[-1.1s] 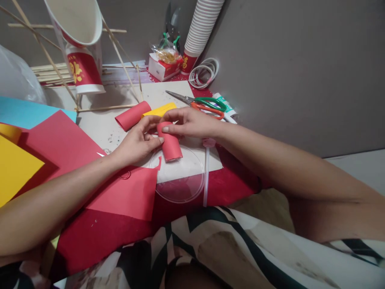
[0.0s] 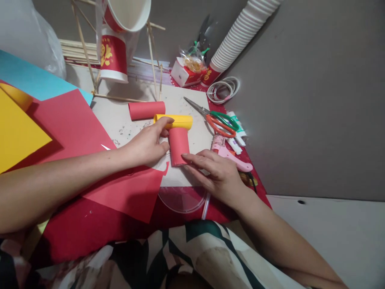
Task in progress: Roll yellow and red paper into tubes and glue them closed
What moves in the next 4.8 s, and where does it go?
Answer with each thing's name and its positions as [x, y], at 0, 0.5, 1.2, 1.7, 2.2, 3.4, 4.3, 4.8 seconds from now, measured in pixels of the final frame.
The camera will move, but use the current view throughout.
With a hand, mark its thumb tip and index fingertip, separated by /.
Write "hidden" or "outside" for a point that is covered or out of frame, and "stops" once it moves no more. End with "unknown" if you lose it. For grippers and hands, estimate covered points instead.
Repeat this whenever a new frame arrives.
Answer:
clear round plastic lid: [182, 185] [182, 185] [182, 185] [182, 185] [185, 184] [182, 184] [185, 183] [184, 176]
left hand: [164, 146]/[175, 125] [165, 140]/[175, 121] [163, 139]/[176, 129] [171, 143]/[183, 125] [174, 143]/[182, 135] [164, 141]/[159, 145] [161, 156]/[165, 153] [190, 149]/[170, 139]
right hand: [190, 167]/[181, 159] [194, 166]/[184, 159] [196, 166]/[184, 159] [198, 166]/[184, 160] [195, 166]/[189, 158] [192, 169]/[190, 164] [192, 165]/[191, 163] [193, 164]/[192, 164]

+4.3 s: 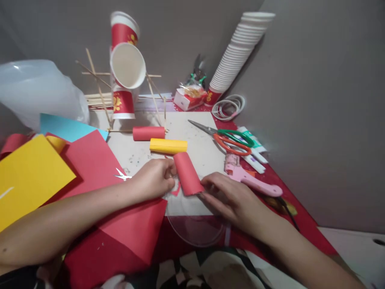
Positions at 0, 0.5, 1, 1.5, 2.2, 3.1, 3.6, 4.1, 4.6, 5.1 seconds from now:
wide red paper tube: [188, 173] [188, 172] [189, 170] [200, 179] [215, 194] [214, 189] [214, 185] [204, 170] [202, 171] [199, 168]
clear round plastic lid: [197, 213] [195, 206] [191, 204] [198, 205] [204, 217] [202, 215] [203, 214] [198, 200] [195, 198] [193, 208]
left hand: [170, 183]/[173, 180] [197, 176]/[177, 166] [198, 174]/[191, 170] [208, 191]/[206, 172] [213, 201]/[215, 187] [213, 216]/[217, 186] [216, 211]/[218, 182] [211, 199]/[210, 168] [211, 189]/[207, 167] [206, 181]/[204, 171]
right hand: [203, 192]/[202, 190] [204, 190]/[204, 191] [210, 192]/[207, 189] [214, 183]/[210, 156] [231, 177]/[233, 179] [225, 170]/[225, 172] [224, 171]/[212, 157] [215, 192]/[207, 146] [214, 192]/[201, 147] [209, 188]/[198, 151]

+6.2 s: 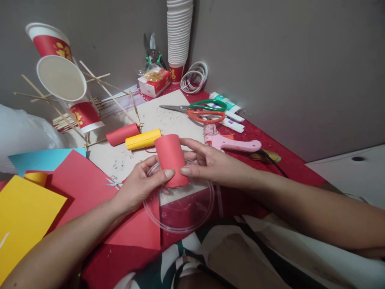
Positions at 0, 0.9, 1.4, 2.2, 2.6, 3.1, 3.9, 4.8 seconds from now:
wide red paper tube: [171, 161] [164, 152] [162, 152] [169, 166] [173, 167] [195, 116] [190, 92] [182, 102]
clear round plastic lid: [178, 193] [177, 192] [175, 192] [174, 204] [175, 207] [195, 159] [186, 113] [188, 126]
yellow paper tube: [143, 140] [143, 140] [143, 140] [143, 140] [143, 140] [143, 140] [143, 140] [136, 143]
left hand: [176, 170]/[177, 155] [165, 157]/[169, 162] [162, 155]/[165, 160] [173, 180]/[176, 165] [175, 179]/[171, 163] [152, 148]/[148, 140] unknown
right hand: [177, 171]/[167, 141] [197, 140]/[194, 123] [195, 139]/[194, 129] [171, 175]/[173, 132] [169, 170]/[166, 143] [193, 111]/[189, 104] [191, 87]/[194, 74] [150, 148]/[140, 135]

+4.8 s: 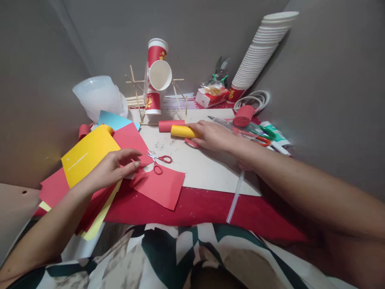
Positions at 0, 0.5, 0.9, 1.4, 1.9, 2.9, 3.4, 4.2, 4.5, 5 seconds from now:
yellow paper tube: [183, 131] [209, 117] [207, 118] [200, 122] stops
slim red paper tube: [171, 126] [171, 126] [171, 126] [171, 126] [190, 126] [212, 153] [215, 152] [196, 143] [200, 149] [204, 155]
small red-handled scissors: [158, 161] [158, 161] [161, 162] [161, 162] [158, 152] [153, 134] stops
left hand: [143, 163]/[144, 158] [145, 162]/[146, 155] [151, 158]/[155, 159] [149, 156]/[152, 159] unknown
right hand: [193, 139]/[188, 127] [214, 126]/[214, 115] [209, 124]/[211, 114] [178, 130]/[176, 125] [193, 135]/[191, 121] [217, 161]/[210, 150] [225, 165]/[215, 150] [214, 164]/[211, 162] [216, 164]/[214, 170] [216, 161]/[211, 155]

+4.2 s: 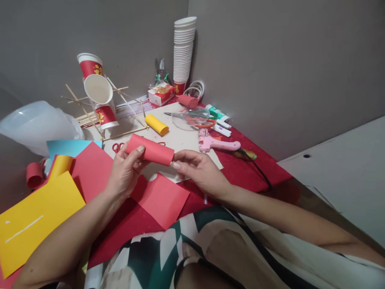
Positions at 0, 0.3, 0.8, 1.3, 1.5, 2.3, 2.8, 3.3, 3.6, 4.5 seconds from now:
slim red paper tube: [150, 151] [156, 155] [164, 158] [165, 162] [152, 149] [148, 148] [147, 149] [130, 138] [133, 140] [136, 138]
left hand: [147, 146]/[142, 145] [152, 151]/[145, 141] [158, 156]/[151, 146] [161, 158]/[158, 157] [149, 147]/[147, 148] [146, 147]/[144, 150] [146, 149]/[144, 149] [127, 138]/[126, 139] [132, 140]/[133, 139] [138, 144]/[136, 138]
right hand: [170, 165]/[170, 163] [171, 165]/[175, 169] [171, 162]/[170, 155] [175, 164]/[173, 156] [196, 120]/[193, 117] [189, 120]/[190, 121] [186, 111]/[183, 109] [204, 123]/[200, 121] [199, 118]/[200, 113] unknown

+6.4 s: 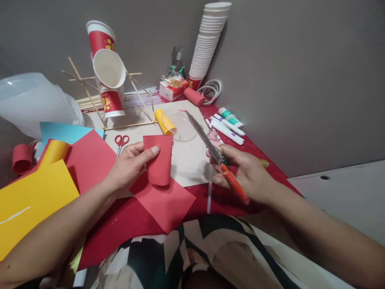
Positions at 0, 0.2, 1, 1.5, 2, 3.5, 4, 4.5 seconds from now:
slim red paper tube: [159, 160] [152, 154] [155, 158] [147, 143] [148, 132] [149, 152] [155, 159] [159, 161]
large scissors with orange and green handles: [218, 157] [225, 158] [218, 161] [217, 160] [234, 124] [224, 155] [205, 161] [206, 164]
left hand: [161, 148]/[163, 152] [154, 141]/[156, 144] [161, 148]/[163, 151] [145, 131]/[142, 140] [143, 132]/[136, 135] [146, 142]/[147, 151] [151, 154]/[152, 163] [155, 158]/[155, 164]
right hand: [202, 179]/[221, 167] [213, 179]/[219, 166] [212, 183]/[219, 172] [210, 178]/[215, 166] [199, 149]/[195, 144] [207, 170]/[213, 158] [195, 178]/[205, 165] [200, 179]/[212, 168]

